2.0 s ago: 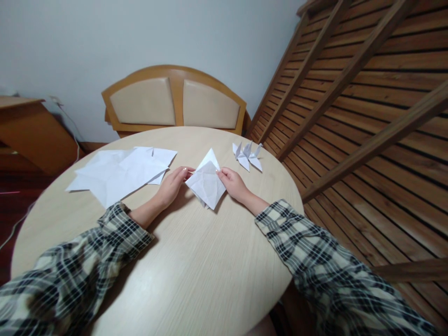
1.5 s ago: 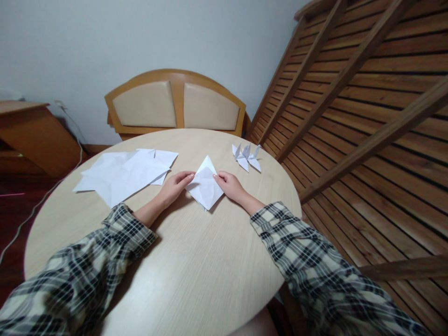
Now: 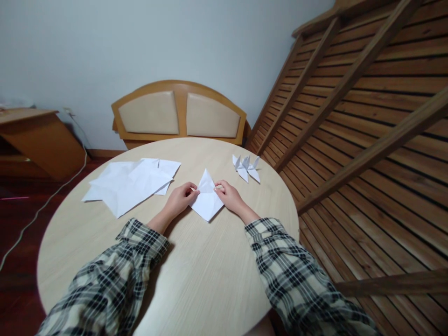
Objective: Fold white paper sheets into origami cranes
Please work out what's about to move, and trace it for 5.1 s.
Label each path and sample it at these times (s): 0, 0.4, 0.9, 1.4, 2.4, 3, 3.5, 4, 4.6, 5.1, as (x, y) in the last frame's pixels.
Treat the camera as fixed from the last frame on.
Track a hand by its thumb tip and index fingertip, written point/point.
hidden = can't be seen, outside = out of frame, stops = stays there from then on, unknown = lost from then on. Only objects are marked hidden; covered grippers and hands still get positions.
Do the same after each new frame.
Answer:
left hand: (199, 192)/(197, 193) (199, 193)/(197, 194) (198, 193)/(198, 190) (199, 194)/(200, 189) (208, 218)/(209, 199) (208, 222)/(210, 199) (208, 222)/(209, 199) (208, 219)/(209, 199) (203, 208)/(209, 204) (209, 219)/(208, 203)
right hand: (215, 190)/(214, 188) (215, 193)/(214, 186) (216, 194)/(215, 190) (214, 195)/(215, 192) (223, 196)/(216, 197) (221, 198)/(216, 197) (217, 197)/(215, 197) (214, 197)/(216, 198) stops

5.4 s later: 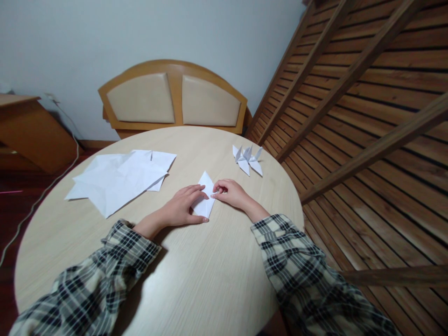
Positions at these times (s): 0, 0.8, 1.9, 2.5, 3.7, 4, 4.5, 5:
left hand: (207, 221)/(207, 199) (179, 190)/(187, 195) (190, 197)/(197, 199) (199, 199)/(196, 195) (205, 211)/(197, 197) (206, 215)/(197, 197) (203, 200)/(200, 191) (203, 200)/(201, 190)

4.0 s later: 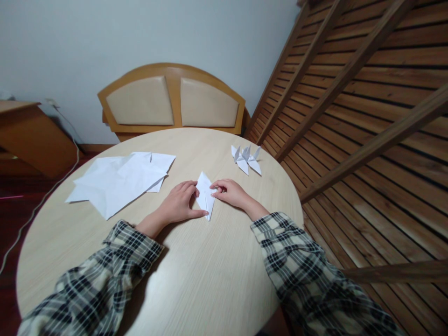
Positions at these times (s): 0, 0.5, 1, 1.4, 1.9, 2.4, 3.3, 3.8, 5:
left hand: (206, 215)/(197, 198) (203, 200)/(199, 191) (203, 201)/(201, 191) (203, 200)/(200, 191) (203, 200)/(200, 191) (204, 204)/(199, 194) (193, 203)/(203, 192) (194, 202)/(207, 189) (196, 193)/(202, 191)
right hand: (213, 195)/(210, 190) (211, 193)/(208, 190) (213, 193)/(209, 190) (212, 185)/(215, 191) (214, 191)/(216, 194) (215, 192)/(218, 194) (216, 192)/(219, 195) (219, 184)/(214, 189) (214, 195)/(211, 190)

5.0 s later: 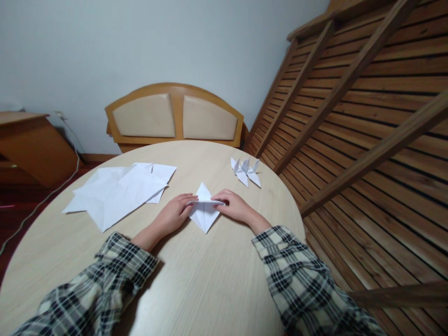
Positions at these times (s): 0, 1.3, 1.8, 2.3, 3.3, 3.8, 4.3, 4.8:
left hand: (194, 205)/(200, 202) (187, 192)/(195, 201) (191, 194)/(199, 202) (192, 206)/(198, 205) (193, 199)/(193, 207) (193, 196)/(200, 197) (199, 205)/(202, 205) (201, 209)/(202, 206)
right hand: (213, 206)/(210, 202) (218, 195)/(224, 204) (218, 195)/(222, 203) (217, 197)/(224, 205) (218, 202)/(216, 205) (220, 198)/(221, 203) (217, 199)/(217, 204) (215, 201)/(216, 206)

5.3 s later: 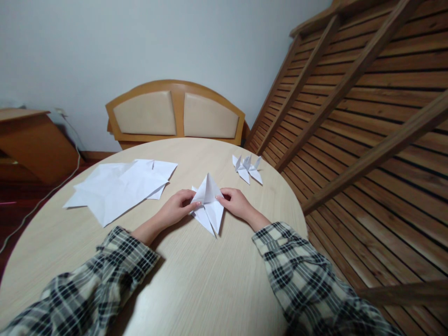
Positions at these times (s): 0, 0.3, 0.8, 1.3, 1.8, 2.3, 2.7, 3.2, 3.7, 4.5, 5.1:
left hand: (202, 202)/(202, 203) (199, 198)/(199, 205) (197, 196)/(196, 205) (196, 197)/(193, 205) (197, 198)/(194, 208) (198, 199)/(192, 210) (197, 203)/(201, 195) (197, 204)/(197, 181) (196, 203)/(202, 202) stops
right hand: (216, 198)/(216, 203) (216, 198)/(219, 204) (218, 192)/(214, 195) (215, 199)/(209, 196) (211, 203)/(209, 201) (210, 203)/(214, 204) (214, 199)/(217, 201) (215, 200)/(216, 194) (214, 201)/(211, 200) (210, 207)/(206, 199) (212, 200)/(206, 199)

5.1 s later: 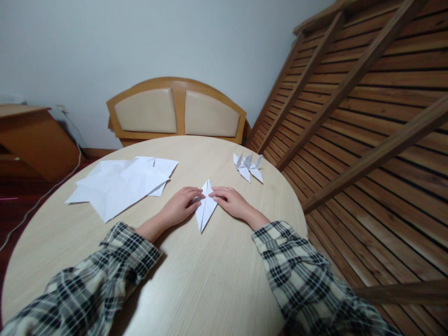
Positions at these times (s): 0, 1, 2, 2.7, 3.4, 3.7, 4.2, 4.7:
partly folded white origami paper: (206, 204) (204, 202) (207, 197) (207, 198) (207, 198) (209, 198) (207, 194) (205, 191)
left hand: (200, 203)/(206, 199) (204, 211)/(208, 203) (204, 207)/(201, 201) (200, 202)/(204, 200) (197, 201)/(205, 204) (200, 203)/(210, 206) (200, 203)/(206, 202) (206, 204)/(206, 196)
right hand: (213, 198)/(207, 197) (225, 195)/(212, 200) (213, 203)/(213, 200) (215, 201)/(214, 203) (219, 199)/(211, 201) (218, 195)/(209, 193) (215, 196)/(211, 196) (212, 200)/(212, 207)

